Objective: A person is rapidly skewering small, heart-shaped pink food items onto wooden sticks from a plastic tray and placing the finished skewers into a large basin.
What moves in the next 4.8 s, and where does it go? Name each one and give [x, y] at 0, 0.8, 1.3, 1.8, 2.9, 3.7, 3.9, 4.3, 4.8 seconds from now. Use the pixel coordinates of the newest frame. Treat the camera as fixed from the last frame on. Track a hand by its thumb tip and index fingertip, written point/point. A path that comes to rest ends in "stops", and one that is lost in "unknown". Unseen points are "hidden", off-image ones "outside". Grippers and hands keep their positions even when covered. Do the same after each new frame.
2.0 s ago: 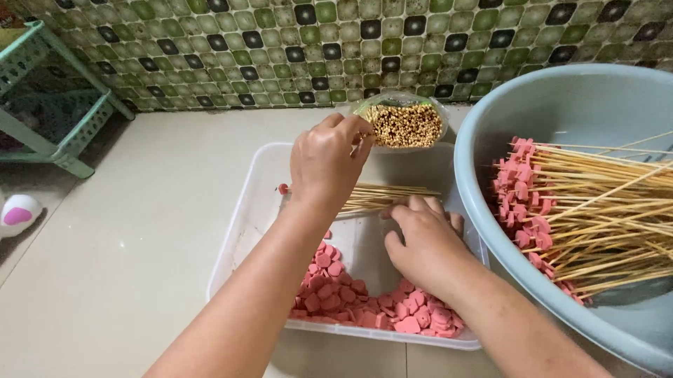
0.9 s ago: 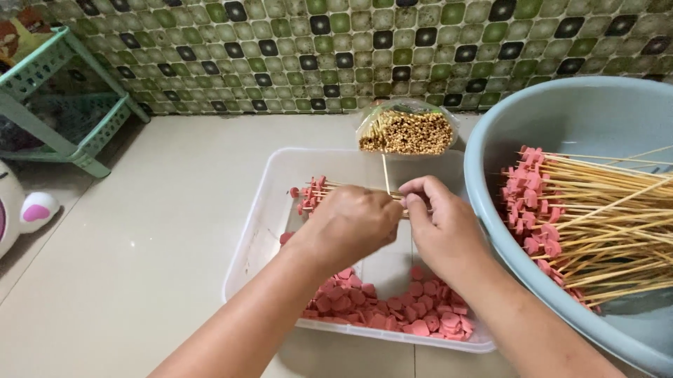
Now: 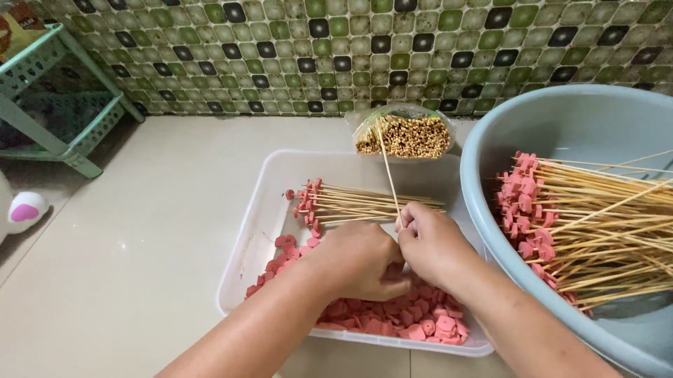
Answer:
wooden skewer: [391, 184] [383, 186] [383, 182] [381, 181] [378, 180] [378, 177] [363, 196] [357, 202] [352, 204]
pink heart-shaped food slice: hidden hidden hidden hidden [380, 304] [363, 213] [343, 179] [324, 170] [312, 165]
left hand: [409, 281]/[376, 276] [388, 316]/[393, 302] [386, 315]/[402, 305] [394, 320]/[394, 303] [369, 302]/[390, 307] [373, 227]/[379, 221] [350, 189]/[349, 175] [329, 171]/[316, 159] [315, 162]/[300, 155]
right hand: [403, 232]/[405, 235] [403, 235]/[397, 240] [406, 233]/[394, 238] [403, 231]/[394, 239] [400, 234]/[391, 241] [399, 220]/[394, 236] [395, 234]/[383, 239] [394, 240]/[379, 239] [395, 240]/[376, 237]

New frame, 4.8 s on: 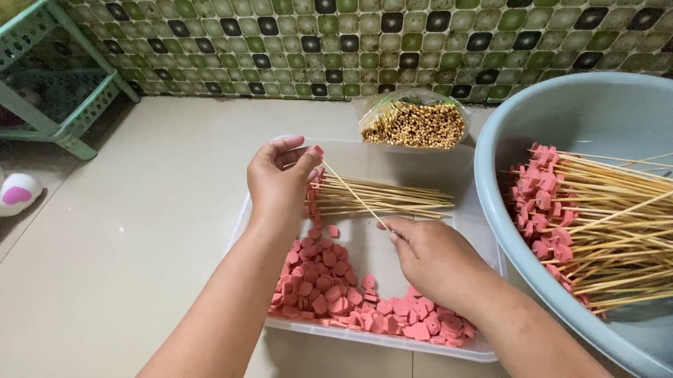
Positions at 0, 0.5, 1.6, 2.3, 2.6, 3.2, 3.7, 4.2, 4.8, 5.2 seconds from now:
wooden skewer: [355, 195] [357, 197] [370, 196] hidden hidden hidden hidden hidden hidden hidden
left hand: [317, 150]/[302, 142] [320, 162]/[312, 136] [340, 203]/[342, 197] [345, 200]/[341, 191] [365, 180]/[369, 170] [364, 186]/[372, 153] [360, 183]/[372, 154] [368, 182]/[382, 150] [378, 145]/[373, 143] [371, 132]/[366, 143]
right hand: [401, 236]/[381, 231] [402, 237]/[380, 231] [406, 232]/[402, 207] [397, 241]/[394, 225] [402, 246]/[396, 231] [404, 244]/[396, 230] [404, 244]/[399, 230] [403, 247]/[401, 237] stops

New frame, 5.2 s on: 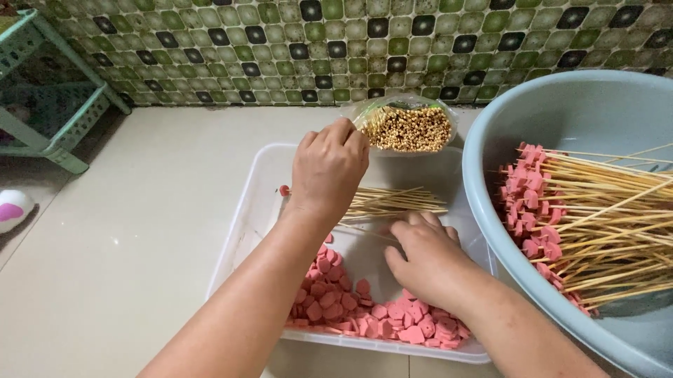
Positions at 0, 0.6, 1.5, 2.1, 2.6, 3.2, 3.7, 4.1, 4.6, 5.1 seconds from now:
wooden skewer: [363, 127] [366, 138] [378, 162] [393, 209] [379, 231] [401, 199] [363, 198] [365, 195] [365, 208] [365, 211]
left hand: [359, 138]/[354, 149] [356, 138]/[364, 146] [425, 214]/[449, 202] [374, 152]/[375, 142] [376, 158]/[375, 142] [375, 177]/[370, 192] [358, 237]/[353, 238] [367, 238]/[359, 237] [399, 312]/[392, 282] [395, 311]/[390, 289]
right hand: [391, 250]/[396, 246] [392, 248]/[376, 234] [453, 148]/[391, 177] [390, 209]/[389, 210] [385, 259]/[371, 254] [402, 214]/[388, 211] [395, 216]/[391, 223] [402, 210]/[390, 216] [402, 226]/[394, 230] [396, 228]/[387, 228]

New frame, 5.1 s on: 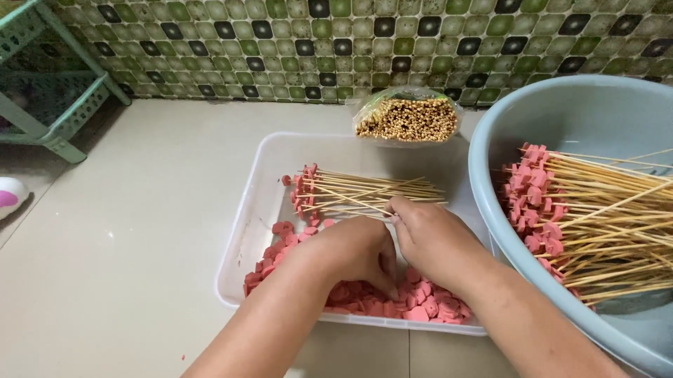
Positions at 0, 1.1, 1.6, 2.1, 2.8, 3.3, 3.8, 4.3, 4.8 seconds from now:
wooden skewer: [368, 205] [363, 190] [363, 196] [363, 195] [371, 194] [370, 189] hidden hidden hidden
left hand: [396, 304]/[391, 283] [321, 176]/[311, 154] [311, 172]/[301, 151] [320, 171]/[314, 152] [343, 195]/[350, 189] [333, 188]/[337, 185] [326, 183]/[338, 187] [349, 200]/[354, 180] [367, 189]/[372, 155]
right hand: [400, 222]/[390, 223] [403, 216]/[373, 199] [408, 226]/[378, 208] [409, 223]/[379, 205] [414, 217]/[396, 222] [408, 215]/[396, 203] [404, 218]/[402, 194] [403, 232]/[397, 210] [406, 230]/[401, 222]

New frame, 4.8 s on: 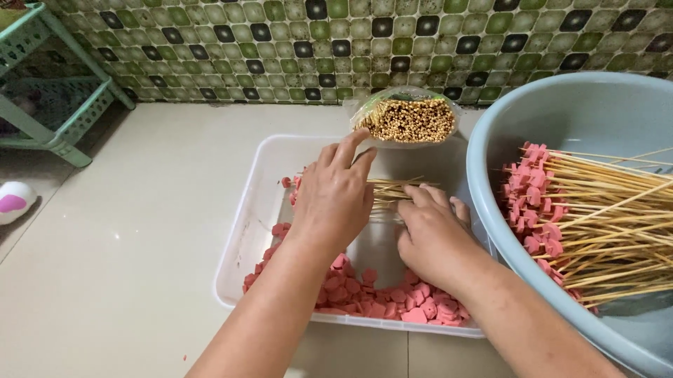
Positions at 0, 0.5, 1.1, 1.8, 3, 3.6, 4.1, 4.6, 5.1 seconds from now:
wooden skewer: hidden hidden [371, 129] [369, 137] [381, 164] [400, 196] [377, 205] stops
left hand: [365, 190]/[369, 156] [359, 180]/[363, 150] [366, 145]/[364, 128] [361, 144]/[361, 133] [424, 231]/[407, 229] [394, 303]/[389, 285] [382, 293]/[389, 272] [395, 323]/[389, 297] [388, 320]/[391, 303]
right hand: [405, 230]/[401, 223] [406, 234]/[400, 220] [398, 236]/[403, 234] [403, 236]/[397, 221] [385, 165]/[380, 161] [411, 216]/[407, 216] [405, 229]/[403, 234] [405, 230]/[399, 232] [404, 230]/[398, 231]

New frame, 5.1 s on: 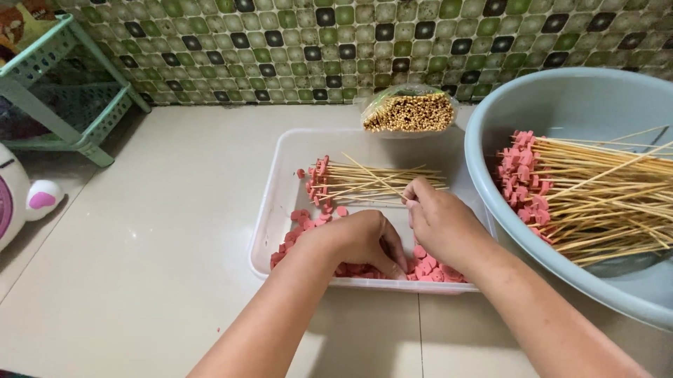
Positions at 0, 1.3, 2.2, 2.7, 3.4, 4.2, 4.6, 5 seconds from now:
wooden skewer: [387, 185] [372, 183] [376, 185] [376, 187] [378, 194] hidden hidden hidden
pink heart-shaped food slice: [408, 276] [326, 160] hidden hidden hidden hidden hidden hidden
left hand: [402, 283]/[404, 269] [330, 167]/[327, 160] [339, 168]/[339, 158] [343, 172]/[344, 157] [347, 185]/[355, 179] [329, 176]/[338, 182] [367, 156]/[361, 148] [379, 132]/[377, 125]
right hand: [413, 206]/[407, 208] [412, 211]/[382, 190] [417, 212]/[387, 195] [418, 211]/[386, 194] [420, 217]/[387, 200] [412, 210]/[403, 184] [407, 217]/[403, 204] [413, 219]/[410, 218]

